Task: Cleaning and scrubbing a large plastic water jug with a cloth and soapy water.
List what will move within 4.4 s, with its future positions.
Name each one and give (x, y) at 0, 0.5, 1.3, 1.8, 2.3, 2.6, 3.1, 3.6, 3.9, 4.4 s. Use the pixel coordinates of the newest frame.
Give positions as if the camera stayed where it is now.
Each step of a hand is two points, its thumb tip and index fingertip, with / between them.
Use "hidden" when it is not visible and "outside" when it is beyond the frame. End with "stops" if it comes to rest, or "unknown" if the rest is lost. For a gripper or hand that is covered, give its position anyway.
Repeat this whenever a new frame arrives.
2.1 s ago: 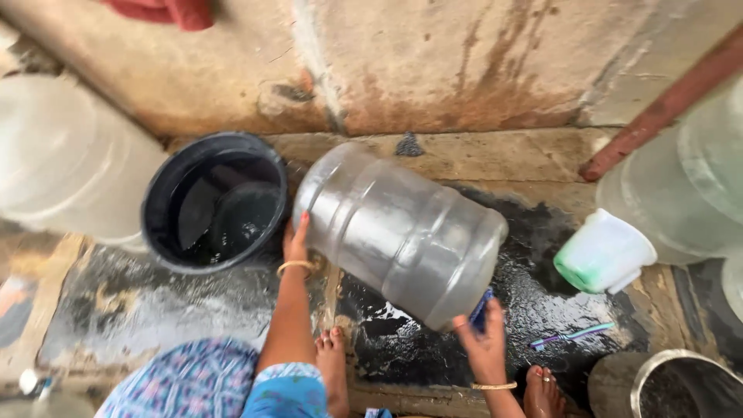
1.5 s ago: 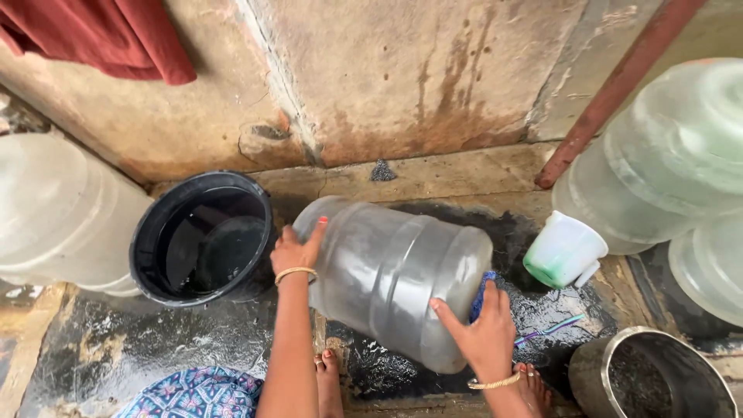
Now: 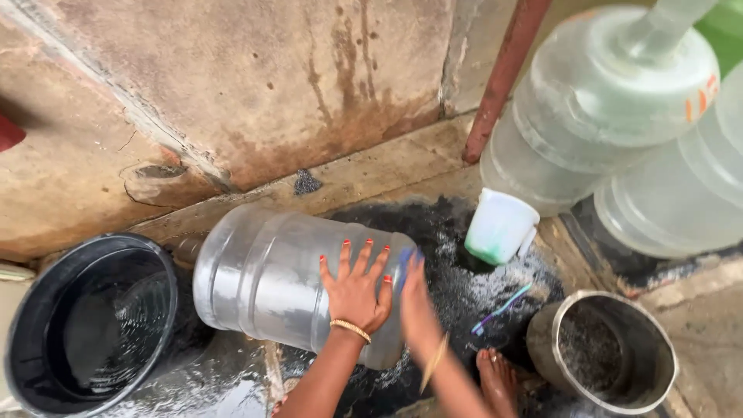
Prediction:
large clear plastic water jug with tap: (304, 284) (301, 290) (301, 281) (299, 273) (302, 275) (302, 268) (300, 269) (299, 260) (302, 267) (301, 272)
small blue scrubbing cloth: (405, 266) (414, 247) (411, 235) (409, 221) (411, 238) (410, 244) (408, 248) (407, 240) (403, 238) (400, 238)
left hand: (386, 282)/(384, 251) (383, 272)/(380, 243) (384, 266)/(379, 237) (380, 248)/(377, 224) (381, 243)/(376, 221) (380, 244)/(377, 220) (379, 252)/(376, 228) (379, 246)/(375, 221) (381, 251)/(376, 224) (380, 253)/(377, 224)
right hand: (414, 274)/(419, 256) (417, 254)/(407, 254) (413, 243)/(411, 238) (411, 227)/(410, 225) (409, 242)/(406, 240) (406, 250)/(403, 248) (408, 259)/(407, 253) (407, 253)/(407, 245) (407, 252)/(399, 241) (409, 255)/(400, 239)

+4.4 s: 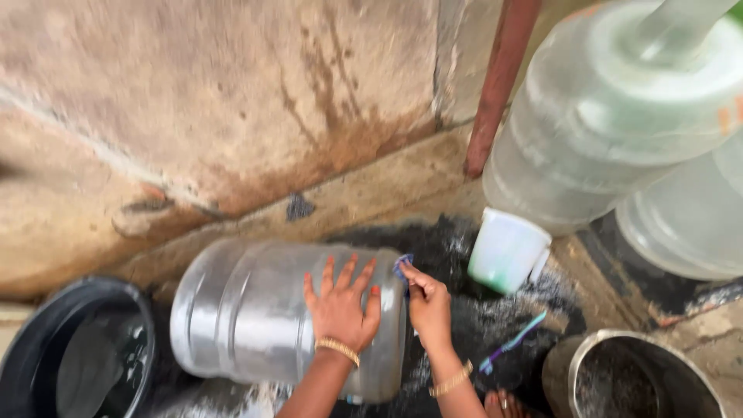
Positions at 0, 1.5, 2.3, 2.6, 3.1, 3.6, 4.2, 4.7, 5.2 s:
large clear plastic water jug with tap: (288, 316) (301, 296) (293, 286) (293, 286) (293, 286) (295, 286) (297, 291) (293, 290) (291, 284)
small blue scrubbing cloth: (403, 266) (399, 234) (398, 261) (374, 342) (388, 339) (402, 330) (394, 347) (385, 338) (406, 305)
left hand: (375, 291)/(372, 257) (379, 247)/(378, 226) (376, 240)/(377, 228) (373, 233)/(373, 224) (374, 232)/(375, 226) (373, 234)/(373, 229) (373, 236)/(373, 229) (373, 248)/(372, 233) (374, 244)/(374, 226)
right hand: (413, 284)/(403, 267) (413, 255)/(401, 237) (411, 287)/(397, 269) (385, 355)/(374, 347) (401, 358)/(383, 346) (384, 356)/(396, 332) (362, 376)/(389, 334) (353, 376)/(388, 327) (397, 364)/(410, 306)

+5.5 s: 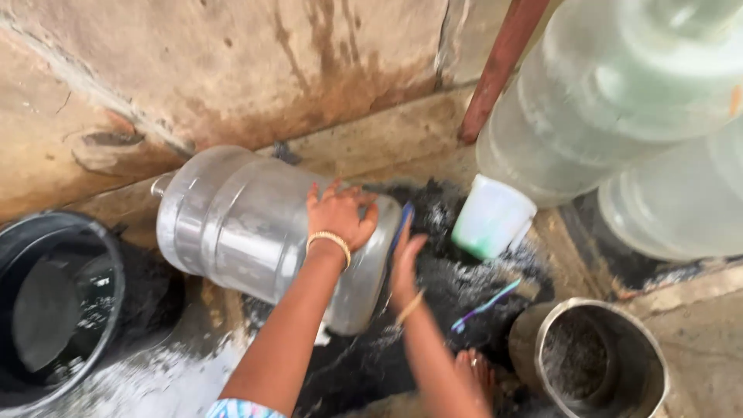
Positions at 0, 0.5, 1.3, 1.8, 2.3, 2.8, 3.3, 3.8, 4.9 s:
large clear plastic water jug with tap: (276, 236) (281, 248) (278, 256) (278, 265) (282, 255) (283, 250) (284, 251) (285, 258) (284, 247)
small blue scrubbing cloth: (404, 223) (393, 253) (391, 277) (394, 274) (399, 253) (399, 232) (398, 249) (403, 237) (392, 268)
left hand: (373, 215)/(373, 205) (370, 210)/(368, 201) (370, 229)/(364, 209) (371, 237)/(365, 213) (374, 208)/(367, 194) (375, 204)/(368, 193) (374, 222)/(370, 206) (376, 224)/(371, 205) (370, 191)/(361, 185)
right hand: (424, 230)/(402, 217) (368, 305)/(390, 257) (411, 261)/(377, 262) (429, 257)/(382, 260) (396, 308)/(401, 248) (405, 284)/(400, 236) (419, 240)/(393, 234) (430, 246)/(405, 226) (441, 297)/(387, 264)

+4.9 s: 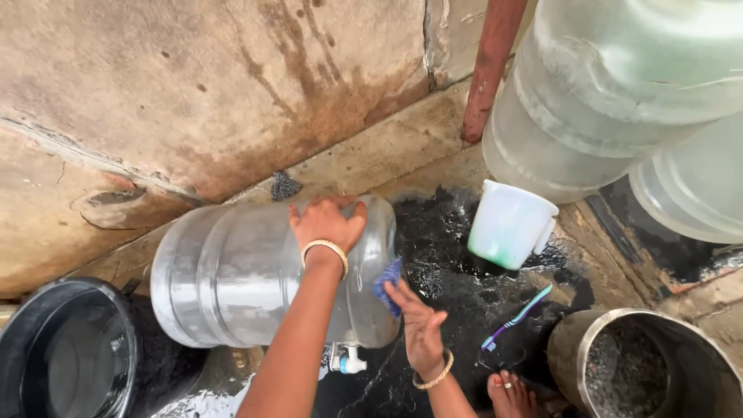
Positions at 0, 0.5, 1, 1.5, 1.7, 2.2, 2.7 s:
small blue scrubbing cloth: (389, 284) (398, 270) (397, 331) (403, 289) (394, 286) (395, 330) (406, 307)
left hand: (358, 204)/(350, 196) (363, 212)/(351, 198) (366, 218)/(350, 205) (369, 218)/(353, 205) (370, 217)/(355, 202) (370, 220)/(353, 207) (375, 227)/(358, 209)
right hand: (444, 313)/(384, 279) (425, 275)/(395, 260) (362, 379)/(396, 330) (360, 332)/(401, 295) (357, 339)/(391, 295) (430, 325)/(405, 311) (441, 286)/(391, 295)

